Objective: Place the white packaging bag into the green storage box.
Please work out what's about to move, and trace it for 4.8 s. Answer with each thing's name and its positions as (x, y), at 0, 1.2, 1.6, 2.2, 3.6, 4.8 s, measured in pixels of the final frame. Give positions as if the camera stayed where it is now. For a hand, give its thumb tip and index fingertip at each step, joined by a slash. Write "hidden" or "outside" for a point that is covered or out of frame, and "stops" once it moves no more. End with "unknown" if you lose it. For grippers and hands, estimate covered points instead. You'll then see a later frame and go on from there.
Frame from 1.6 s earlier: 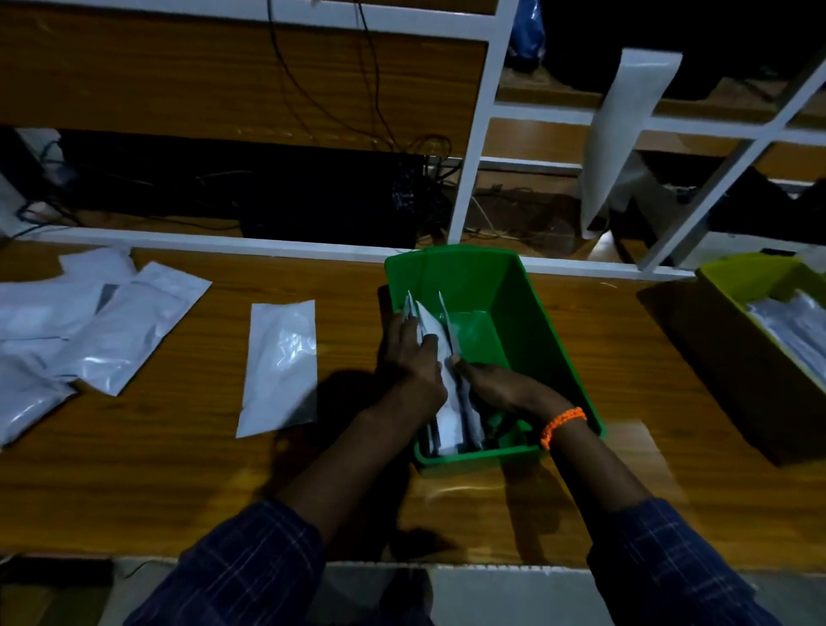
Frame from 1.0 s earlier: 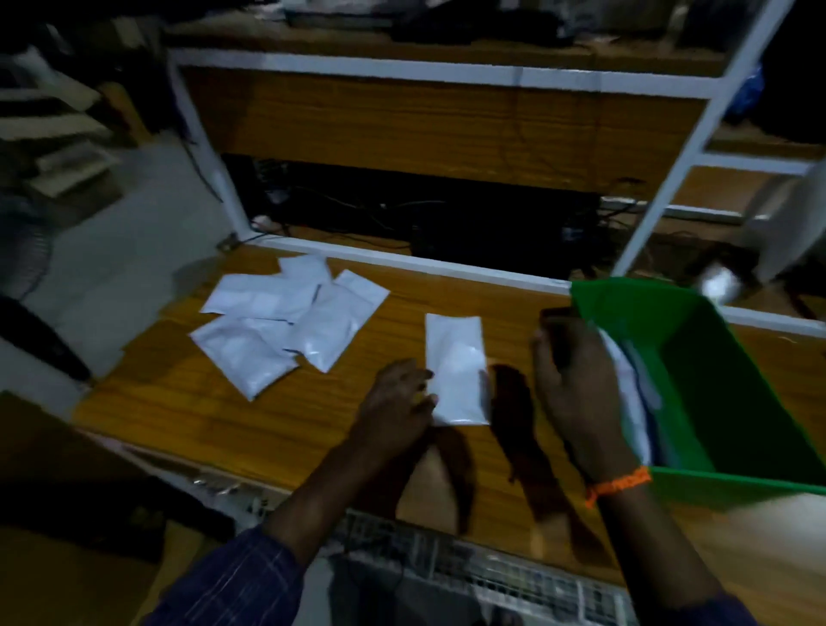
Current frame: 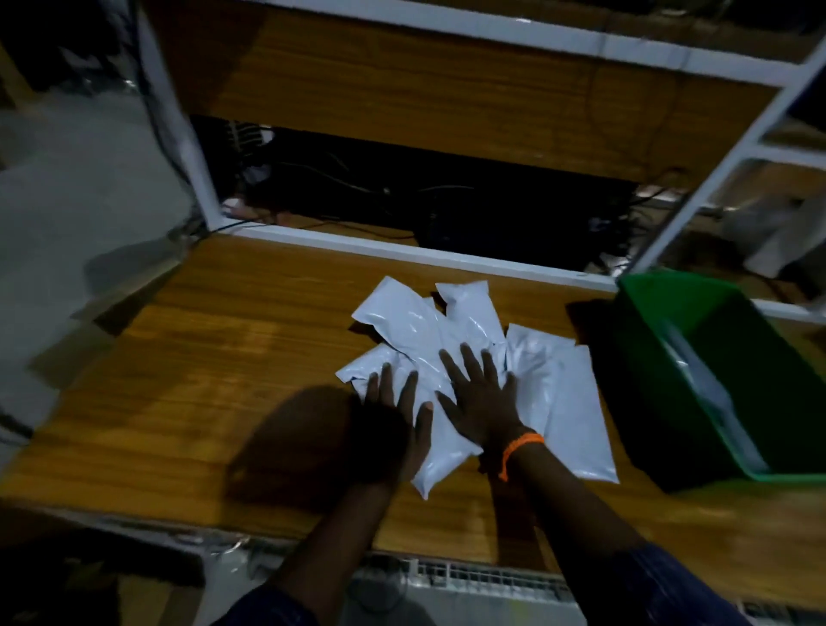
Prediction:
white packaging bag: (581, 413) (581, 413) (581, 413) (581, 413) (562, 419) (741, 447)
white packaging bag: (532, 374) (680, 446) outside (712, 368) (782, 391) hidden
white packaging bag: (416, 419) (608, 422) (775, 377) (683, 403) hidden hidden
white packaging bag: (407, 327) (448, 351) (448, 351) (448, 351) (439, 353) (790, 398)
white packaging bag: (471, 316) (499, 332) stops
left hand: (426, 411)/(411, 377) (671, 382)/(657, 318) outside/(771, 300) (721, 397)/(723, 397) (481, 380)/(502, 354) (805, 449)/(815, 460)
right hand: (438, 391)/(446, 349) (712, 439)/(695, 416) outside (740, 406)/(738, 403) (596, 383)/(595, 374) outside/(800, 381)

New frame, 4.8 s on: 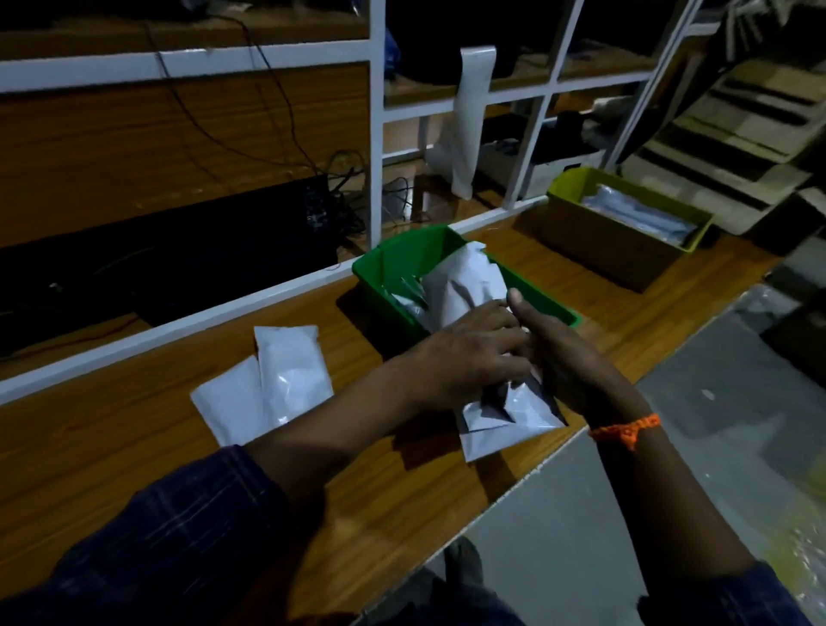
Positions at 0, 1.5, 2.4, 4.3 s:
white packaging bag: (490, 361) (563, 275) (482, 275) (475, 311)
white packaging bag: (475, 336) (560, 260) (475, 270) hidden
white packaging bag: (293, 374) (293, 374) (293, 374) (308, 388)
white packaging bag: (235, 405) (235, 405) (235, 405) (271, 429)
left hand: (503, 365)/(509, 371) (486, 300)/(503, 285) (461, 308)/(470, 302) (275, 422)/(249, 414)
right hand: (502, 298)/(476, 316) (557, 268)/(565, 251) (493, 279)/(493, 261) (318, 393)/(324, 390)

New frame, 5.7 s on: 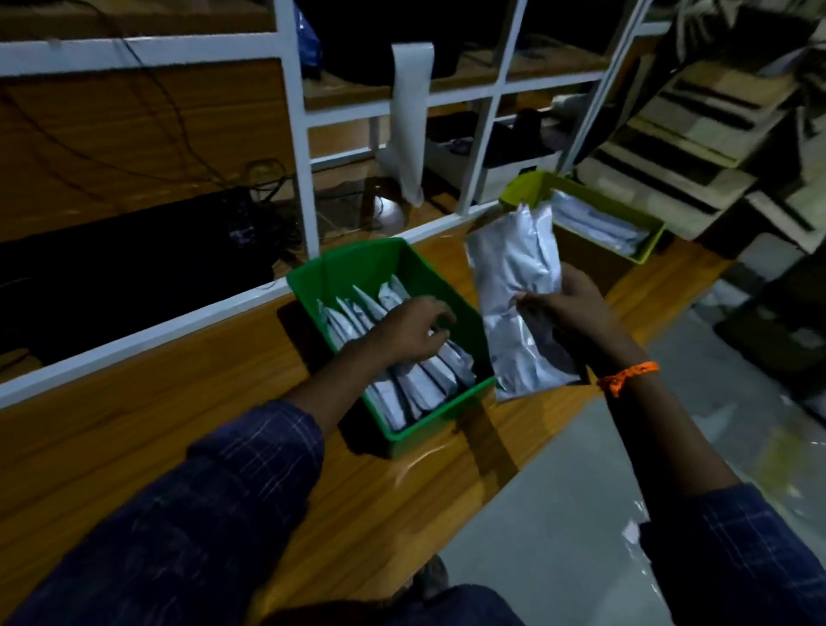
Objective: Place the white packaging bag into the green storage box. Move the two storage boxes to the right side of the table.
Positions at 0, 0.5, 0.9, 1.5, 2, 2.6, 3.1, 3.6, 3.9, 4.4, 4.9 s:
green storage box: (391, 338) (391, 338) (391, 338) (391, 338) (391, 338) (391, 338) (391, 338) (379, 345) (470, 317) (708, 206) (811, 137)
yellow storage box: (587, 226) (587, 226) (587, 226) (587, 226) (587, 226) (587, 226) (587, 226) (587, 226) (587, 226) (587, 226) (533, 242)
white packaging bag: (520, 303) (439, 294) (381, 298) (379, 307) (376, 311) (398, 326) (405, 324) (420, 337) (420, 337) (420, 337) hidden
white packaging bag: (514, 307) (441, 286) (370, 291) (364, 300) (366, 303) (399, 322) (399, 322) (399, 322) (399, 322) (399, 322) hidden
left hand: (446, 330)/(448, 322) (412, 348)/(406, 352) (396, 354)/(385, 353) (361, 347)/(367, 348) (349, 322)/(349, 305) (383, 317)/(341, 297) (377, 327)/(353, 318) (330, 373)/(288, 339) (415, 332)/(386, 287) (628, 253)/(585, 217) (634, 244)/(585, 243)
right hand: (511, 297)/(515, 280) (441, 286)/(441, 262) (388, 299)/(395, 284) (391, 315)/(396, 292) (367, 339)/(387, 311) (406, 377)/(412, 320) (433, 379)/(426, 352) (459, 362)/(469, 359) (503, 369)/(496, 344) (690, 314)/(673, 302) (767, 206)/(791, 205)

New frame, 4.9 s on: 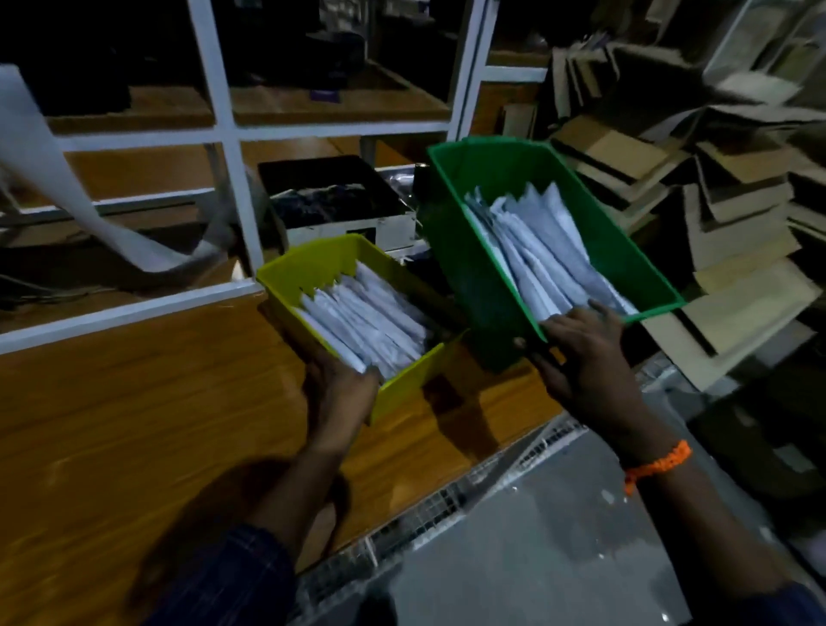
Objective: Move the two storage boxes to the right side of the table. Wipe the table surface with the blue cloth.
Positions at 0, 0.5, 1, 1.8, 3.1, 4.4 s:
green storage box: (542, 248) (479, 282) (487, 278) (366, 433) hidden hidden
yellow storage box: (359, 320) (336, 334) (349, 333) (285, 418) hidden hidden
left hand: (379, 362)/(321, 349) (322, 392)/(296, 347) (316, 396)/(309, 352) outside unknown
right hand: (524, 341)/(539, 352) (459, 359)/(465, 363) (458, 371)/(448, 344) outside unknown

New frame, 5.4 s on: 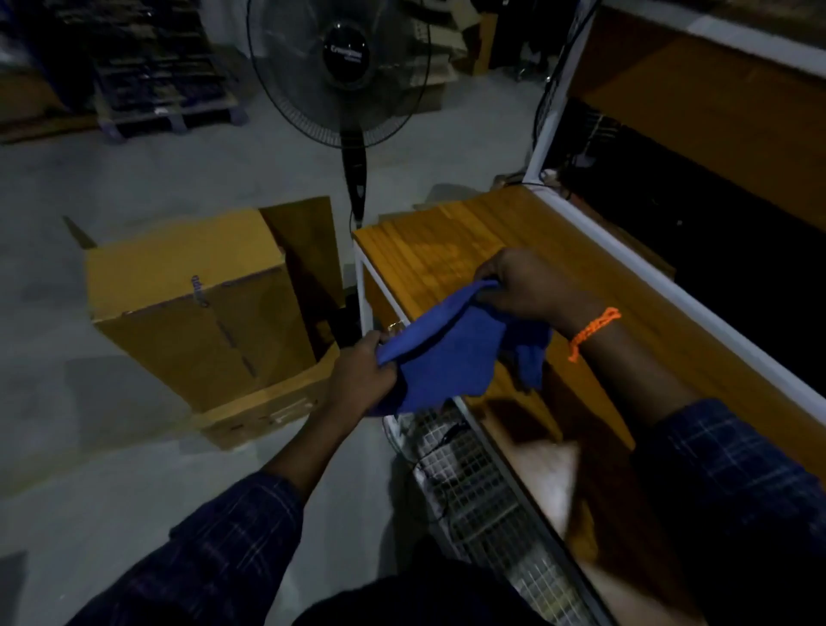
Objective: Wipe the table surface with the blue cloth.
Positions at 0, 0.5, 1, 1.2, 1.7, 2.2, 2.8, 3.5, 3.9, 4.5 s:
blue cloth: (458, 348) (486, 296) (435, 288) (422, 252) (413, 231) (504, 206) (514, 232) (493, 248) (566, 246) (464, 313)
left hand: (389, 365)/(390, 360) (443, 340)/(460, 297) (385, 323)/(393, 278) (363, 284)/(362, 268) (407, 282)/(396, 276) (447, 271)/(427, 248) (419, 259)/(398, 251) (444, 294)/(418, 273) (444, 294)/(419, 275) (419, 327)/(427, 351)

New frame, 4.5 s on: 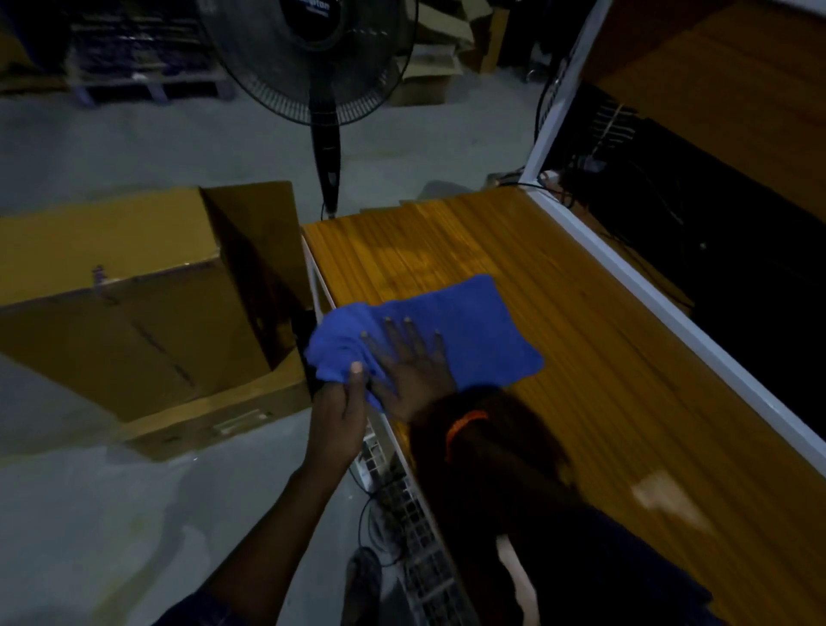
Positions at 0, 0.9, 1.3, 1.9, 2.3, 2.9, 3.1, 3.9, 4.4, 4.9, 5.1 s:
blue cloth: (426, 342) (660, 374) (490, 435) (654, 377) (669, 364) (557, 493) (556, 566) (794, 496) outside outside outside
left hand: (357, 363)/(366, 397) (459, 413)/(399, 373) (434, 508)/(403, 462) (527, 498)/(497, 449) (544, 489)/(507, 436) (492, 588)/(460, 532) outside/(457, 585) outside/(566, 588) outside outside outside
right hand: (367, 376)/(368, 338) (599, 349)/(632, 340) (429, 481)/(435, 418) (607, 390)/(603, 348) (634, 360)/(642, 333) (490, 540)/(498, 475) outside/(481, 568) (742, 490)/(765, 464) outside outside outside

